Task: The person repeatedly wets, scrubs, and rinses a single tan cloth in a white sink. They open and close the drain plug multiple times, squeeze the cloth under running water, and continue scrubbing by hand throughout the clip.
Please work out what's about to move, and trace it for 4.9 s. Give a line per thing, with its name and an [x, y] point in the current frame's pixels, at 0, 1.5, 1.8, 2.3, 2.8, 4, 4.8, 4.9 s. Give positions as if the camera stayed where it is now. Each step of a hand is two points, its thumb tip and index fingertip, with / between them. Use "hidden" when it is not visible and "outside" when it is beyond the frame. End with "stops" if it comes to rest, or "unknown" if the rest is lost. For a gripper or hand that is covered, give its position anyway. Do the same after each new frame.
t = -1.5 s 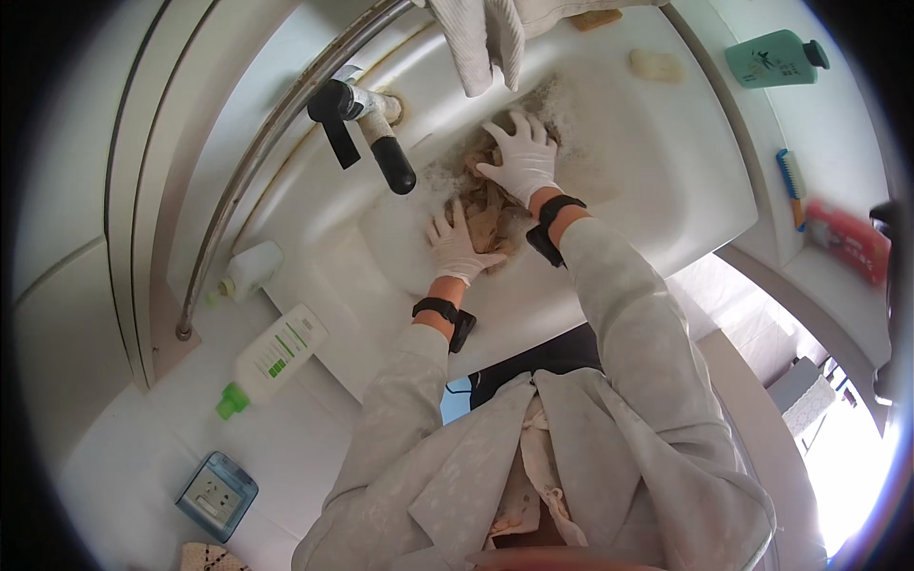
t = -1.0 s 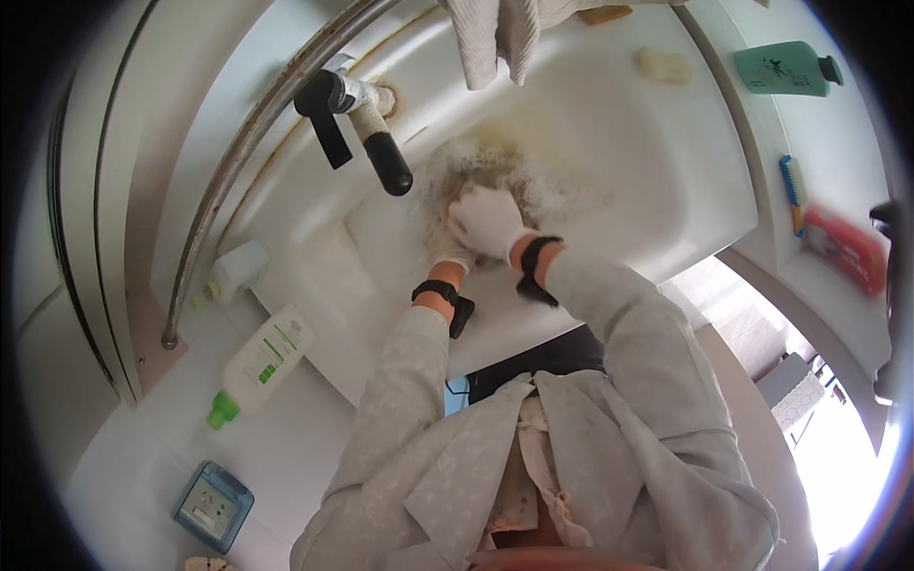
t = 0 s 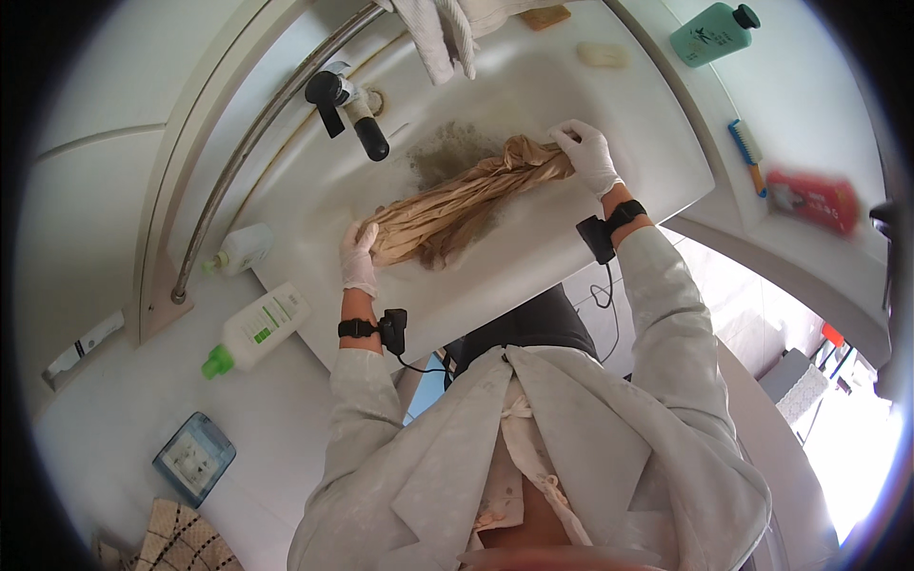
tan cloth: [464, 200] [476, 190] [491, 178] [463, 199] [407, 198] [394, 217] [478, 193] [477, 193]
left hand: [375, 222]/[376, 220] [396, 223]/[394, 214] [498, 208]/[463, 157] [418, 199]/[402, 170] [314, 201]/[318, 162] [317, 201]/[344, 182] [414, 191]/[407, 194] [422, 189]/[412, 192]
right hand: [553, 132]/[554, 133] [578, 138]/[560, 127] [538, 136]/[504, 133] [499, 131]/[493, 120] [493, 224]/[487, 149] [458, 203]/[454, 206] [522, 143]/[522, 128] [518, 144]/[524, 127]

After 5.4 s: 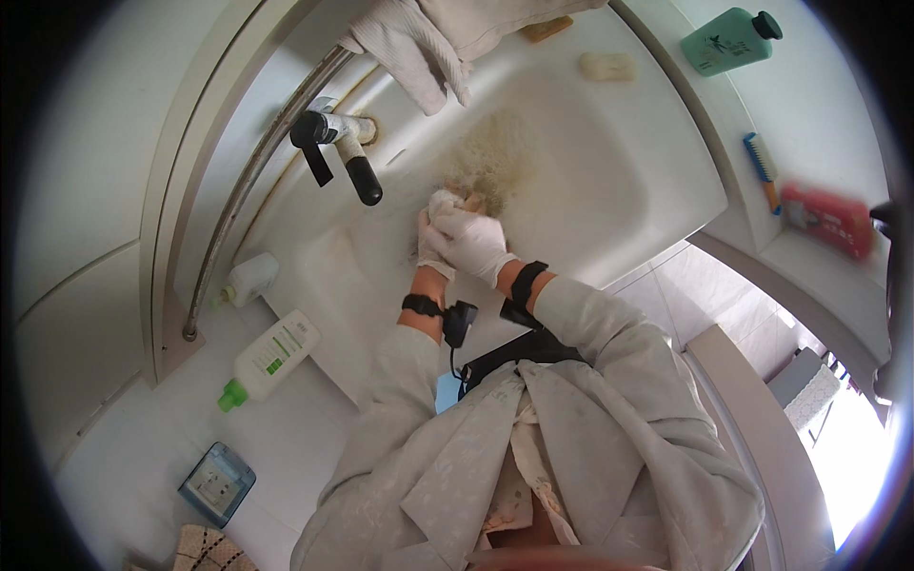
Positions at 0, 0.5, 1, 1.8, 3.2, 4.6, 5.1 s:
tan cloth: [464, 201] [492, 193] [479, 221] [470, 199] [471, 207] [486, 195] [478, 208]
left hand: [437, 201]/[445, 193] [459, 211]/[473, 208] [461, 200]/[442, 182] [428, 207]/[414, 218] [465, 248]/[440, 216] [501, 229]/[462, 180] [479, 226]/[467, 196]
right hand: [436, 234]/[443, 230] [462, 212]/[468, 215] [490, 199]/[471, 171] [512, 204]/[508, 144] [487, 160]/[497, 157] [468, 153]/[475, 141] [468, 181]/[472, 175]

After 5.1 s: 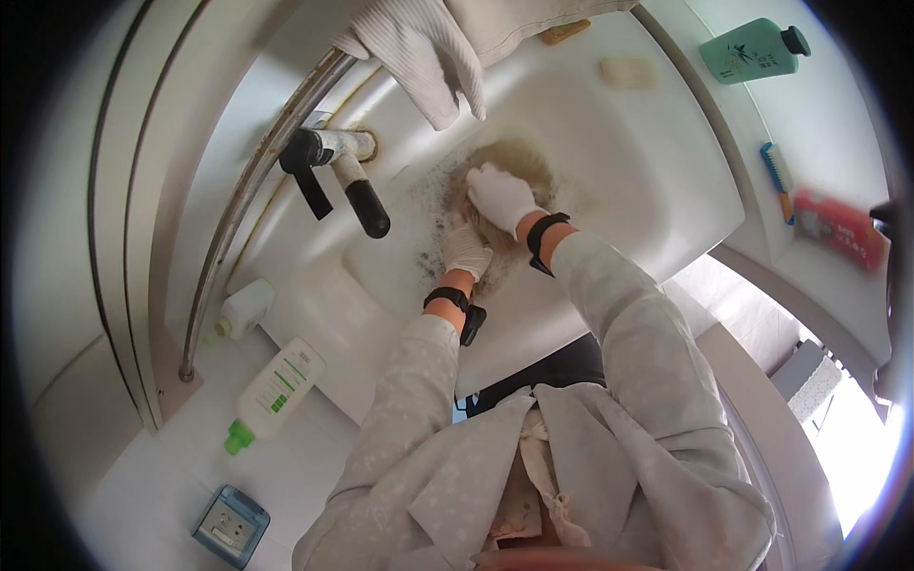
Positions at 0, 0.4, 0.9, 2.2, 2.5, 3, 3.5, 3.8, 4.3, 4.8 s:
tan cloth: [483, 221] [498, 213] [489, 202] [470, 196] [480, 208] [485, 208] [474, 188] [488, 215] [464, 201] [473, 219]
left hand: [484, 238]/[469, 207] [459, 228]/[449, 220] [519, 251]/[479, 189] [491, 238]/[468, 198] [459, 237]/[439, 194] [483, 260]/[462, 200] [480, 238]/[451, 184] [494, 259]/[460, 206] [486, 241]/[463, 221] [493, 253]/[459, 209]
right hand: [473, 194]/[477, 187] [522, 150]/[528, 132] [490, 167]/[491, 140] [479, 212]/[484, 207] [496, 167]/[509, 165] [503, 228]/[494, 193] [502, 178]/[481, 164] [502, 190]/[488, 174] [464, 206]/[474, 201] [477, 260]/[471, 251]

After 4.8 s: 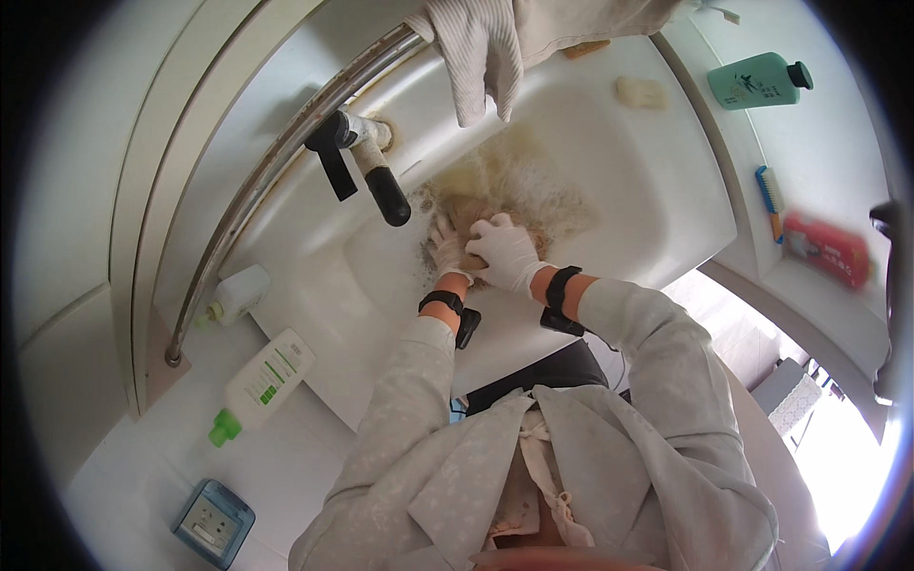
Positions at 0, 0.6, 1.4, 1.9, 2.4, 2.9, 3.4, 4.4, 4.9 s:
tan cloth: [474, 221] [497, 210] [477, 213] [476, 193] [490, 202] [466, 203] [478, 211] [474, 205] [481, 224]
left hand: [490, 256]/[460, 211] [475, 244]/[453, 208] [488, 279]/[462, 223] [475, 221]/[440, 180] [496, 276]/[490, 218] [496, 252]/[469, 212] [487, 247]/[448, 200] [475, 256]/[456, 220] [412, 240]/[415, 240]
right hand: [477, 262]/[471, 252] [511, 176]/[507, 167] [490, 222]/[489, 176] [489, 174]/[485, 155] [509, 199]/[514, 174] [473, 205]/[485, 201] [477, 256]/[479, 246] [456, 231]/[463, 229] [577, 164]/[580, 166]

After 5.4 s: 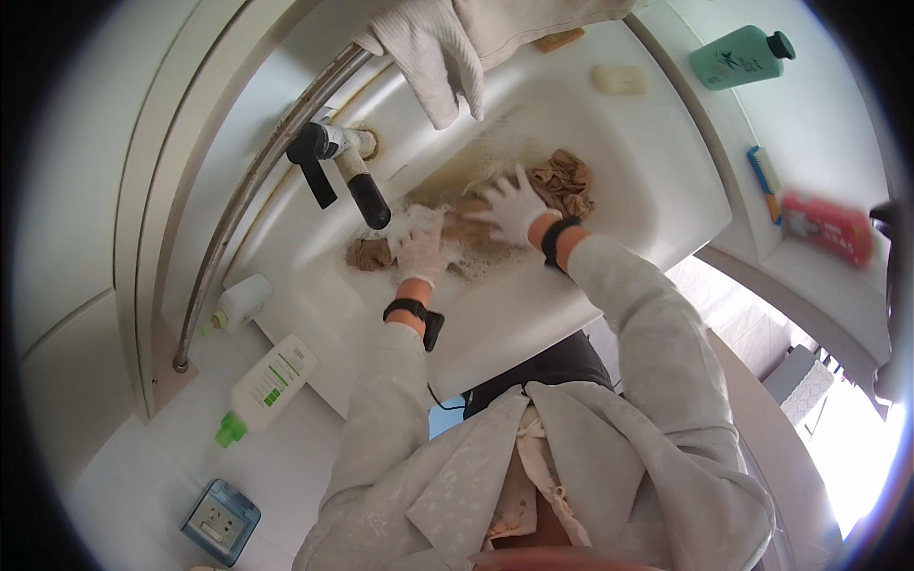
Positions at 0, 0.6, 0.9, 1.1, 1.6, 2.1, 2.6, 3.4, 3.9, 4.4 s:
tan cloth: [471, 221] [466, 222] [409, 280] [390, 301] [397, 308] [363, 293] [360, 302] [377, 312] [413, 274] [449, 264]
left hand: [453, 250]/[437, 214] [453, 261]/[416, 213] [365, 282]/[369, 242] [368, 304]/[374, 268] [384, 322]/[378, 294] [374, 279]/[357, 255] [329, 316]/[340, 297] [347, 325]/[354, 306] [377, 285]/[394, 261] [418, 303]/[414, 269]
right hand: [493, 237]/[468, 214] [437, 253]/[420, 227] [349, 352]/[328, 343] [322, 388]/[300, 381] [324, 374]/[316, 370] [392, 307]/[377, 272] [457, 249]/[441, 215] [451, 205]/[449, 199] [463, 276]/[453, 247] [475, 266]/[452, 230]

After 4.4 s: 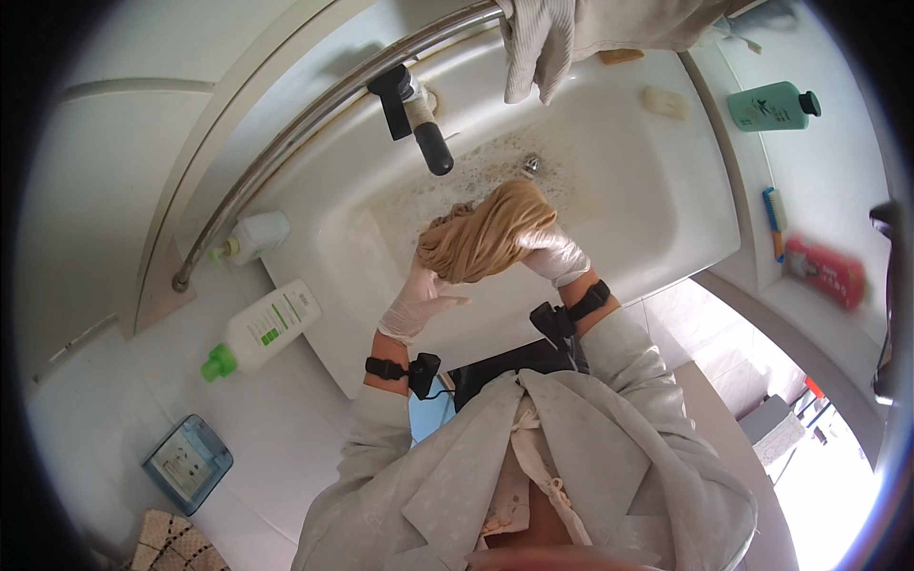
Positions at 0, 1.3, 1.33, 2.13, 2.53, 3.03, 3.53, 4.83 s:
tan cloth: [483, 233] [472, 234] [470, 234] [479, 247] [470, 261] [389, 310] [378, 319] [411, 290]
metal drain plug: [531, 166] [531, 166] [531, 166] [531, 166] [531, 166] [533, 176] [533, 183] [564, 185]
left hand: [443, 266]/[442, 235] [498, 279]/[493, 283] [500, 283]/[495, 287] [523, 309]/[517, 313] [527, 311]/[527, 306] [365, 321]/[354, 323] [369, 330]/[366, 325] [407, 296]/[399, 289]
right hand: [514, 235]/[492, 202] [460, 225]/[453, 232] [457, 230]/[452, 236] [475, 251]/[467, 255] [471, 260]/[471, 257] [495, 209]/[486, 185] [537, 187]/[534, 183] [461, 179]/[461, 167]

